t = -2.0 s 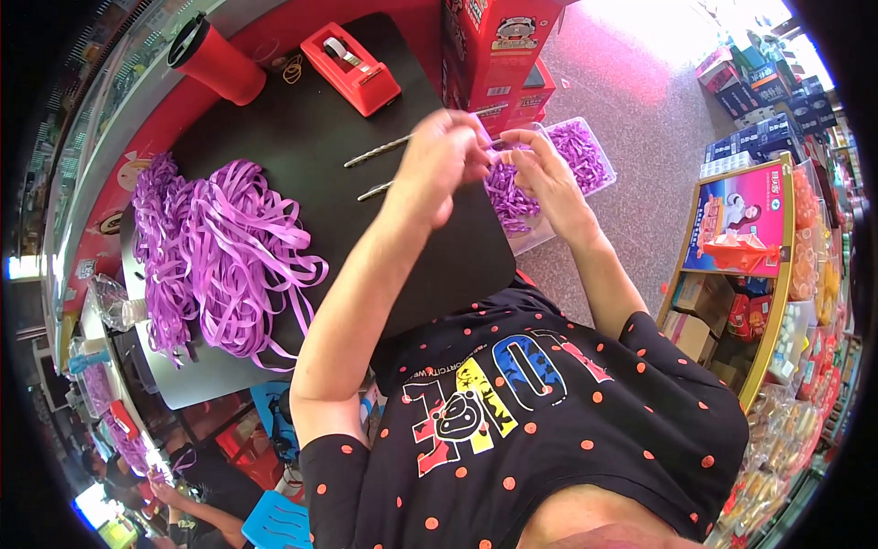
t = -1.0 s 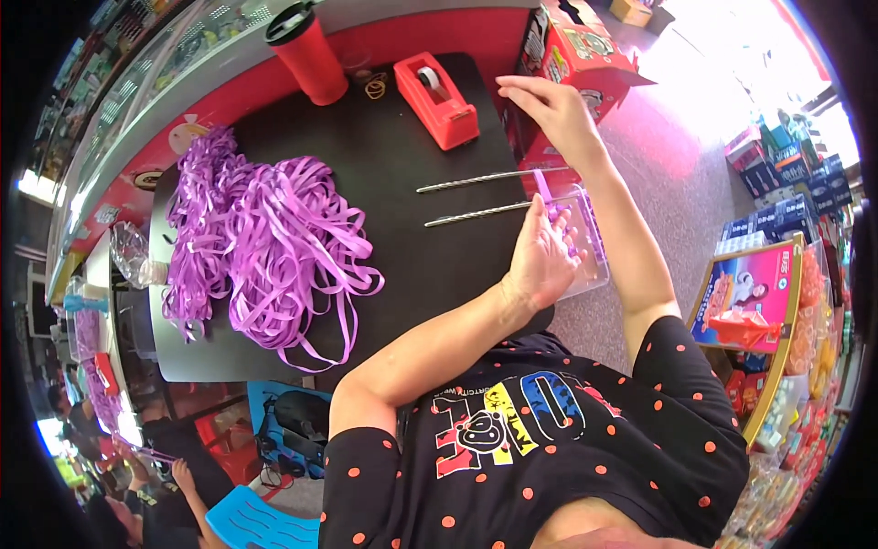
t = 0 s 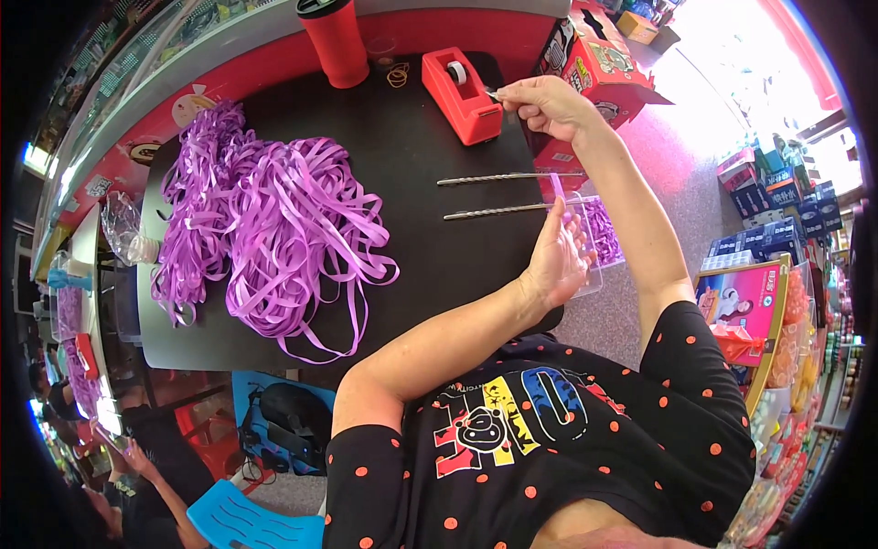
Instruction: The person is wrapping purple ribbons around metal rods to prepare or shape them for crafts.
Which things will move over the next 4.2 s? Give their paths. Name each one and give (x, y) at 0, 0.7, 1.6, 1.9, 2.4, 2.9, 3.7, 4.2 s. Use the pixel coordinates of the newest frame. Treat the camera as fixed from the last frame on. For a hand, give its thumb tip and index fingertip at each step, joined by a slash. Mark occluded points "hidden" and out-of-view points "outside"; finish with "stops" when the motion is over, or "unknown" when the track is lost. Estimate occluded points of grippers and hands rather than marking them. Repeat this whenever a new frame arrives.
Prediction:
piece of clear tape: (491, 95) (489, 110) (502, 100) (564, 159) (589, 209) (589, 214) (564, 182) hidden
left hand: (554, 197)/(563, 207) (557, 197)/(572, 201) (554, 192)/(560, 200) (566, 200)/(576, 204) (586, 219)/(574, 200) (589, 229)/(574, 201) stops
right hand: (502, 91)/(502, 99) (498, 115)/(510, 109) (511, 114)/(508, 89) (572, 156)/(569, 132) (598, 209)/(590, 186) (606, 223)/(598, 213) (574, 185)/(568, 184) (564, 186)/(566, 187)

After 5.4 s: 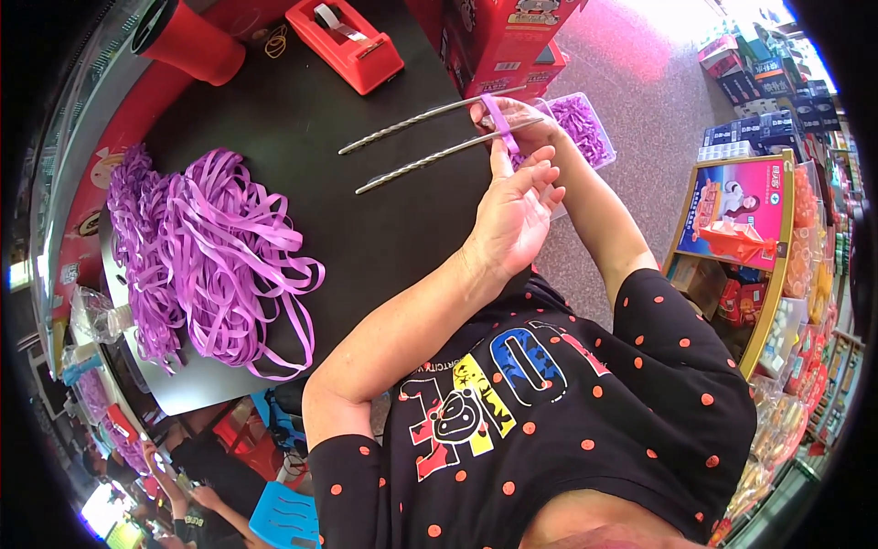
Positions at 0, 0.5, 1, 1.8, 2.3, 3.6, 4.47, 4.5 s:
left hand: (546, 167)/(505, 134) (544, 170)/(509, 128) (547, 187)/(506, 124) (536, 176)/(516, 127) (535, 175)/(514, 129) (511, 183)/(522, 146) (225, 392)/(225, 370) (225, 391)/(225, 369)
right hand: (498, 118)/(470, 116) (506, 111)/(493, 116) (518, 102)/(506, 111) (489, 120)/(476, 124) (529, 118)/(526, 113) (592, 86)/(587, 73) (520, 122)/(492, 112) (524, 120)/(497, 110)

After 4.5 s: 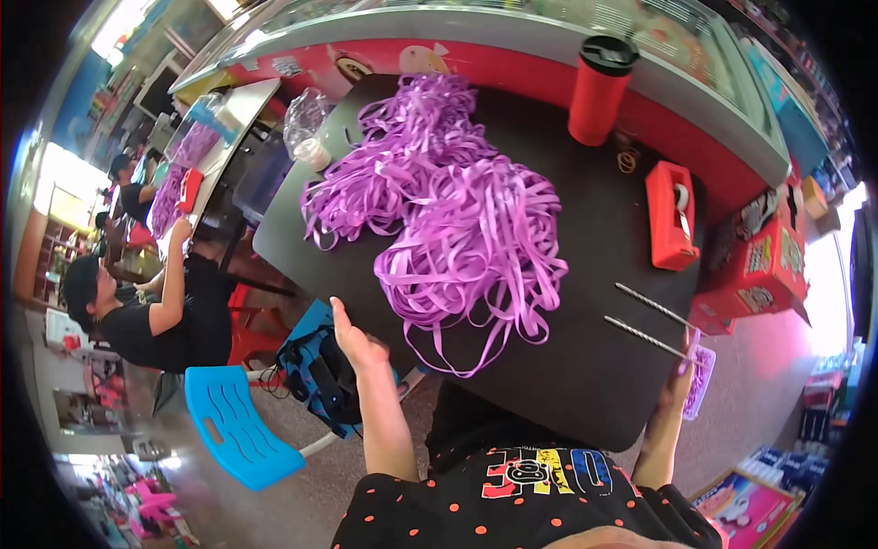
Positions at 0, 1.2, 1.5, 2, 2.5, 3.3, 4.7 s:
left hand: (331, 302)/(346, 289) (338, 291)/(344, 281) (334, 290)/(341, 278) (322, 282)/(338, 264) (441, 379)/(440, 370) (446, 358)/(449, 347) (492, 455)/(505, 428)
right hand: (687, 349)/(677, 328) (690, 329)/(671, 311) (684, 325)/(666, 311) (670, 319)/(662, 305) (593, 413)/(588, 415) (658, 519)/(650, 520) (594, 390)/(587, 388)

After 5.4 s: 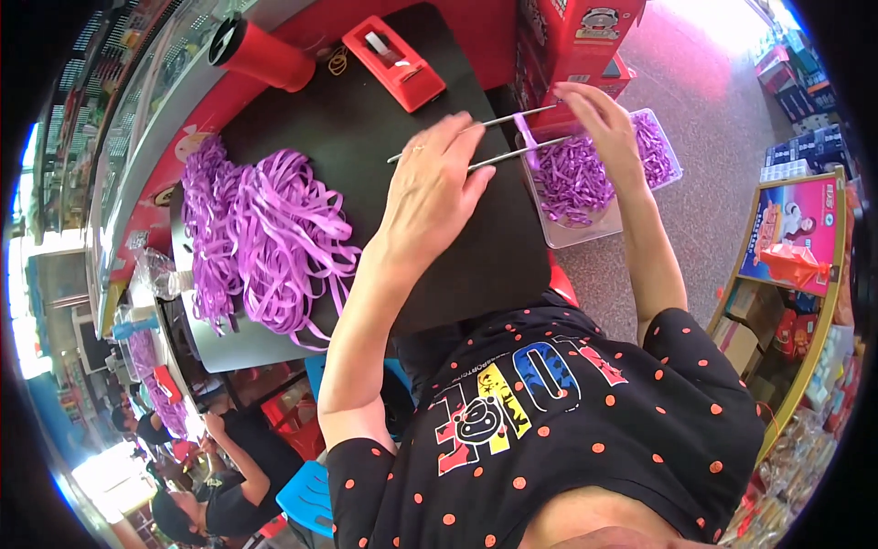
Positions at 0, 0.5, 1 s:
left hand: (485, 171)/(478, 131) (507, 181)/(463, 120) (499, 184)/(477, 122)
right hand: (571, 99)/(560, 96) (528, 127)/(533, 134) (625, 130)/(614, 139)

